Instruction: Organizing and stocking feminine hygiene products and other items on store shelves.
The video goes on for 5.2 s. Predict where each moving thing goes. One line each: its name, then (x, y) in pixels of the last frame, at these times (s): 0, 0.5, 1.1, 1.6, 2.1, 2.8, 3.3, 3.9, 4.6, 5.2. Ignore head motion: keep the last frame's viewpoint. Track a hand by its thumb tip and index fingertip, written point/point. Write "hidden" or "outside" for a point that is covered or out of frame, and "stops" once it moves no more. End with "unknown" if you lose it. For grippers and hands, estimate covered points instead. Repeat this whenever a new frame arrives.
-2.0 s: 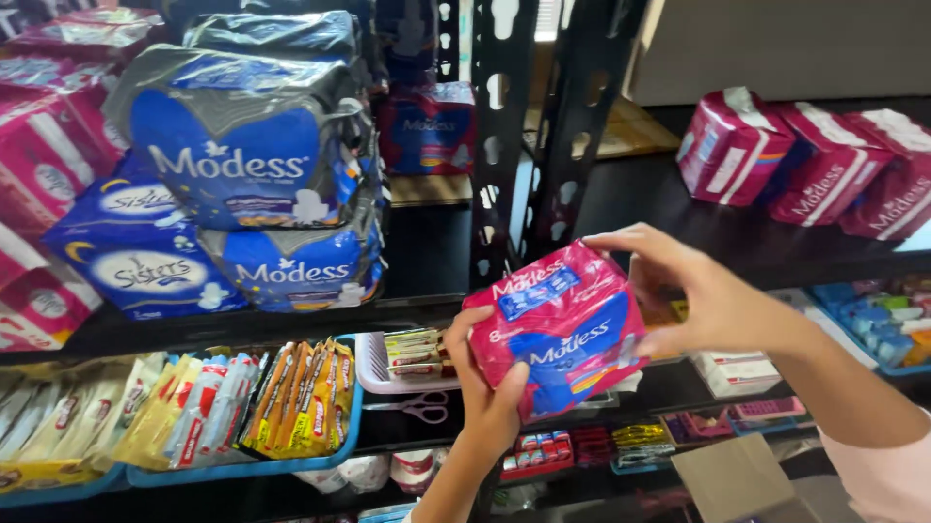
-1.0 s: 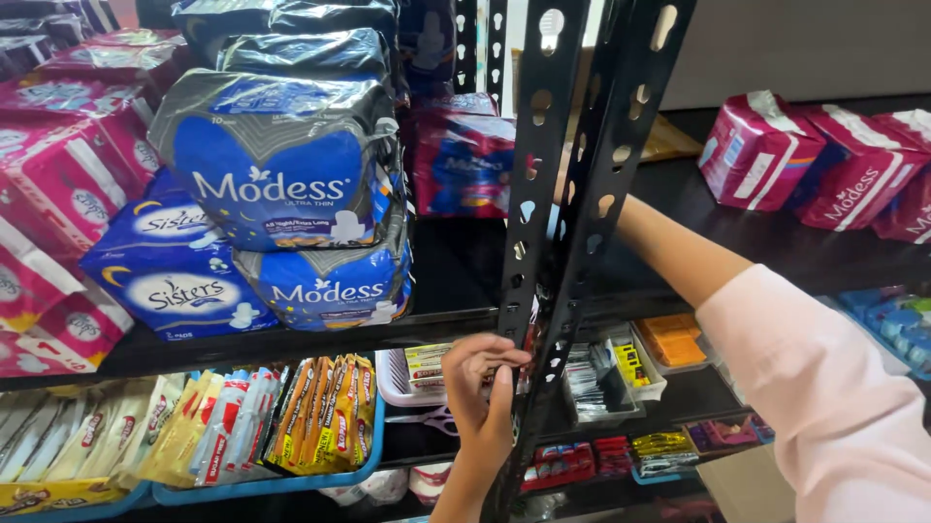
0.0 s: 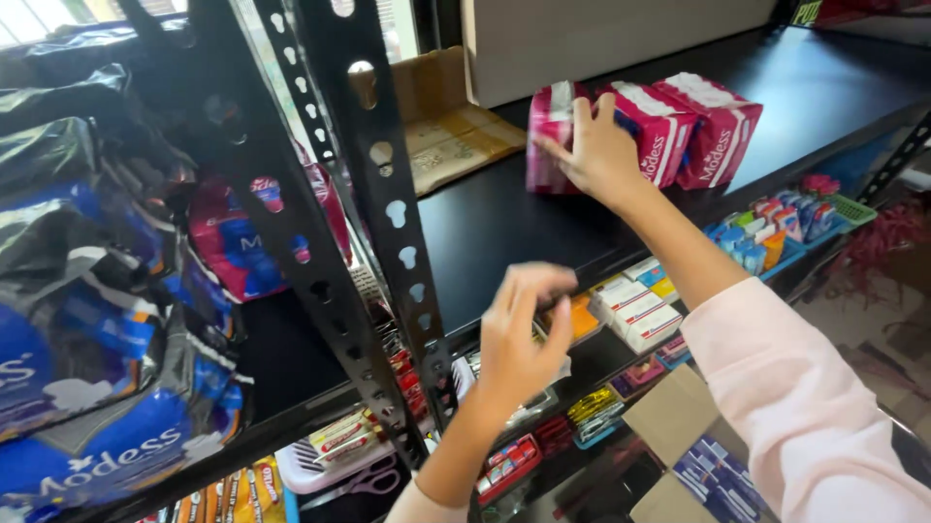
pink Modess pad pack: (560, 138) (555, 137) (544, 148) (540, 138) (518, 160) (506, 277) (347, 473) (315, 509) (566, 105) (374, 159)
pink Modess pad pack: (647, 134) (639, 127) (616, 125) (620, 115) (603, 123) (474, 152) (274, 259) (200, 289) stops
left hand: (562, 298)/(559, 279) (559, 143)/(515, 79) (561, 154)/(521, 80) (534, 124)/(469, 104) (511, 199)/(450, 143) (517, 334)/(454, 300) (388, 481)/(286, 516) outside (267, 327)/(265, 289) (248, 267)/(252, 244)
right hand: (541, 136)/(579, 112) (621, 125)/(651, 90) (620, 146)/(640, 105) (635, 133)/(658, 97) (572, 139)/(586, 55) (506, 183)/(495, 115) (373, 211)/(333, 169) (364, 187)/(347, 164) (573, 175)/(531, 111) (416, 144)/(393, 157)

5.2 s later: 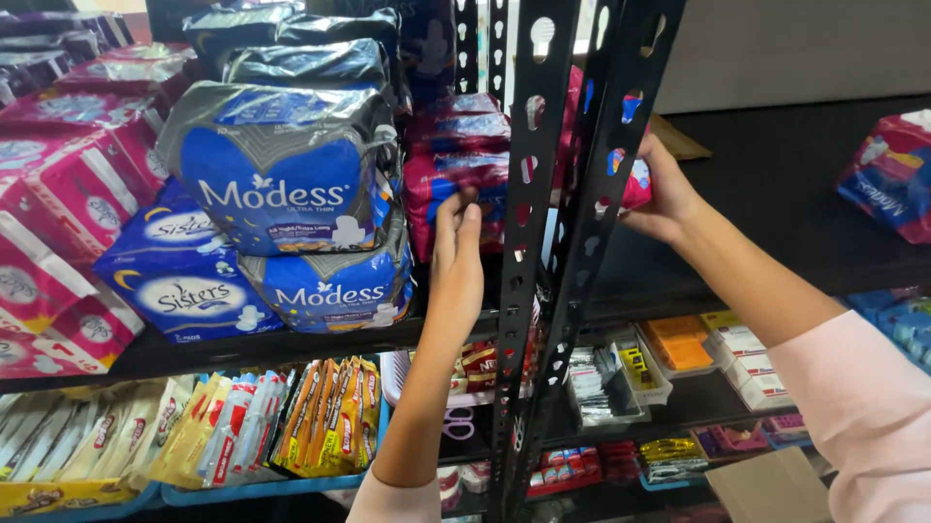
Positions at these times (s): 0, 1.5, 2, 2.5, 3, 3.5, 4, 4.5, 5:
pink Modess pad pack: (596, 145) (466, 155) (459, 145) (446, 152) (431, 163) (422, 191) (425, 238) (436, 223) (429, 275)
left hand: (467, 214)/(466, 197) (462, 213)/(417, 191) (457, 214)/(396, 194) (431, 232)/(441, 223) (418, 220)/(416, 209) (431, 234)/(403, 225) (471, 285)/(423, 251) (491, 241)/(448, 205) (658, 366)/(681, 345)
right hand: (629, 142)/(600, 150) (555, 127)/(548, 153) (541, 162)/(526, 135) (515, 163)/(504, 131) (512, 165)/(488, 132) (520, 205)/(494, 168) (518, 199)/(488, 168) (502, 180)/(489, 161) (655, 242)/(645, 227)

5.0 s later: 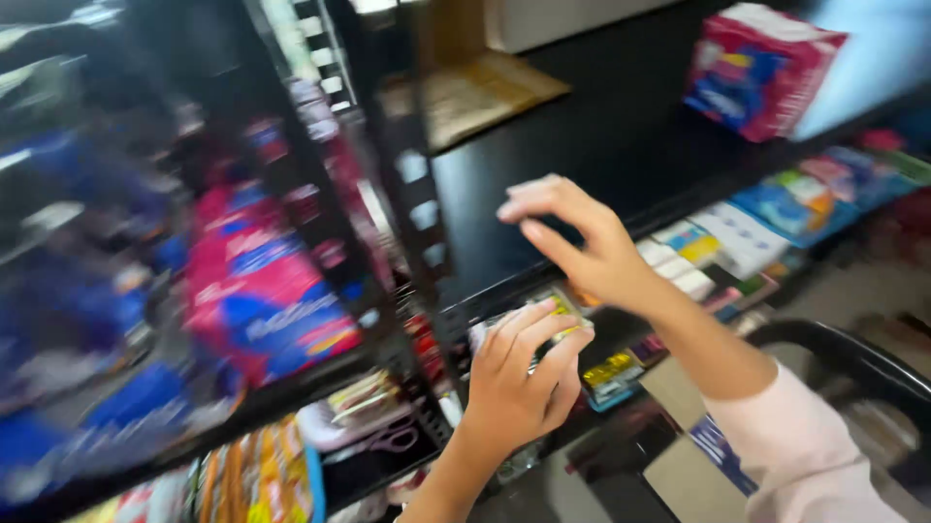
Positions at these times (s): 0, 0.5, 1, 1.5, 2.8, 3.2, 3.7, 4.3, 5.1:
pink Modess pad pack: (759, 73) (759, 73) (733, 165) (496, 146) (218, 86) (227, 103) hidden hidden hidden
left hand: (565, 354)/(580, 331) (736, 284)/(754, 258) (761, 201)/(722, 100) (482, 178)/(471, 153) (491, 276)/(468, 219) (523, 285)/(488, 233) (736, 470)/(743, 447) outside/(716, 515) (769, 520)/(746, 479)
right hand: (529, 220)/(516, 205) (797, 131)/(920, 69) (783, 182)/(762, 81) (573, 179)/(552, 98) (334, 110)/(318, 82) (464, 181)/(447, 157) (836, 454)/(811, 433) outside outside/(779, 522)

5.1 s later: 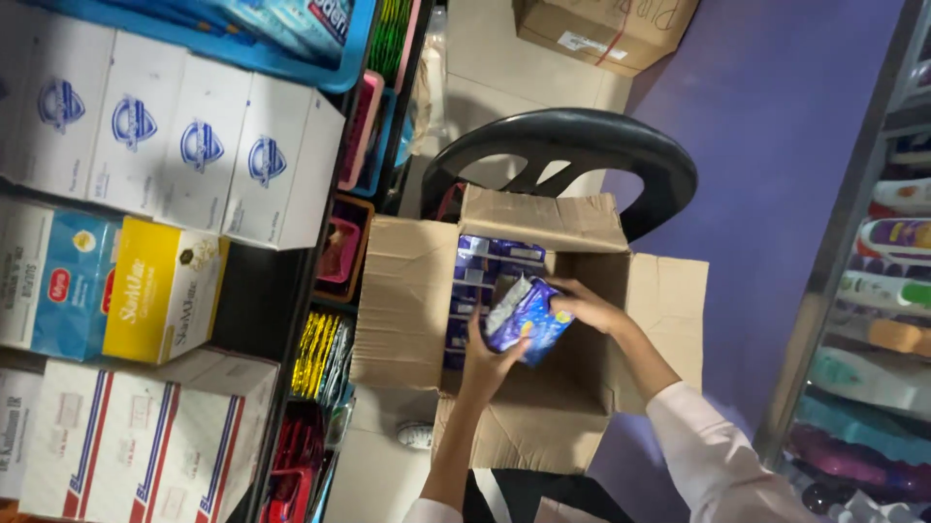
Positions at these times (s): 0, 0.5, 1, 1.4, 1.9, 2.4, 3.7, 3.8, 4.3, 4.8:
purple Modess pad pack: (524, 320) (505, 326) (490, 351) outside hidden hidden hidden hidden hidden hidden
purple Modess pad pack: (518, 256) (523, 277) (554, 282) (668, 332) hidden hidden hidden hidden hidden hidden
purple Modess pad pack: (457, 349) hidden hidden hidden hidden hidden (460, 338) (463, 334) (565, 308) (594, 304)
purple Modess pad pack: (464, 311) (464, 311) (464, 311) (464, 311) (464, 311) (464, 311) (464, 311) (464, 311) (484, 312) (475, 329)
left hand: (524, 340)/(487, 306) (501, 339)/(478, 325) (487, 363)/(461, 342) outside unknown
right hand: (549, 306)/(537, 285) (537, 296)/(541, 258) (570, 290)/(571, 264) (699, 349)/(718, 234) unknown

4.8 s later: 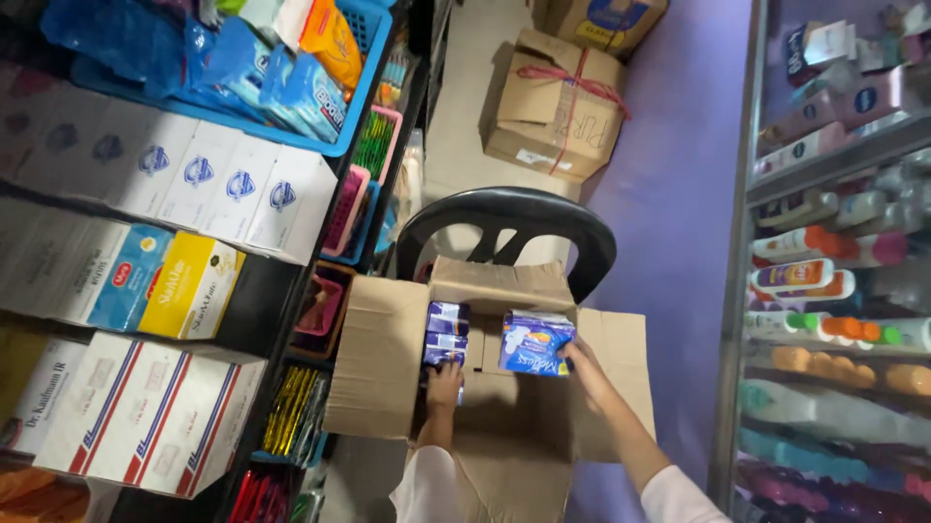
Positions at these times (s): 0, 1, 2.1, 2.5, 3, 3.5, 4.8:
purple Modess pad pack: (537, 344) (460, 358) hidden hidden hidden hidden hidden
purple Modess pad pack: (444, 378) outside hidden hidden hidden hidden hidden
purple Modess pad pack: (445, 346) (445, 346) (445, 346) (445, 346) (451, 349) (495, 361) (478, 294)
purple Modess pad pack: (448, 317) (448, 317) (448, 317) (448, 317) (448, 317) (462, 324) (357, 376)
right hand: (561, 347)/(554, 339) (532, 417)/(543, 282) (115, 494)/(67, 448) (453, 329)/(447, 322) (463, 375)/(461, 331) (500, 373)/(507, 324) (515, 320)/(494, 262)

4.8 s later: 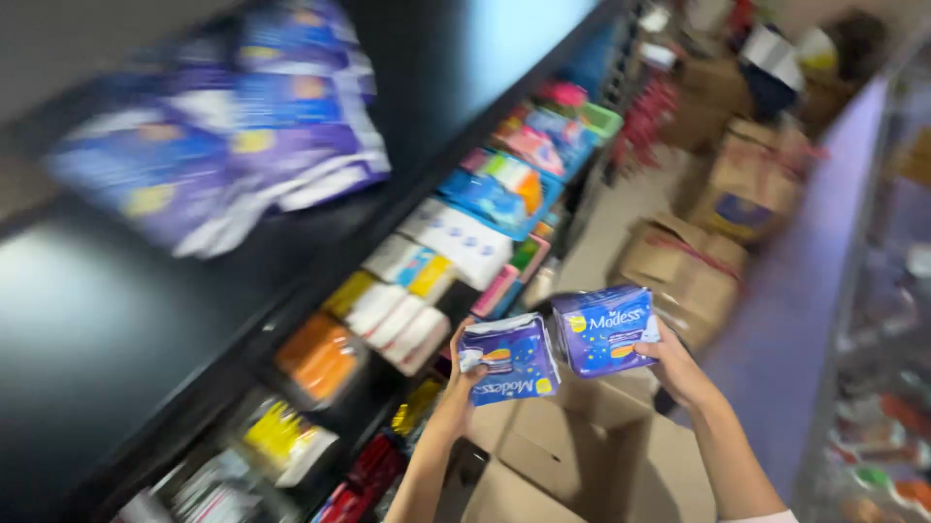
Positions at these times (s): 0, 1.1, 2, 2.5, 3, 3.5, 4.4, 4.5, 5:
purple Modess pad pack: (605, 330) (396, 484) hidden hidden hidden hidden hidden hidden hidden
purple Modess pad pack: (508, 359) outside hidden hidden hidden hidden hidden outside hidden
left hand: (489, 369)/(474, 324) outside unknown
right hand: (629, 348)/(620, 315) (482, 397)/(437, 361) outside unknown

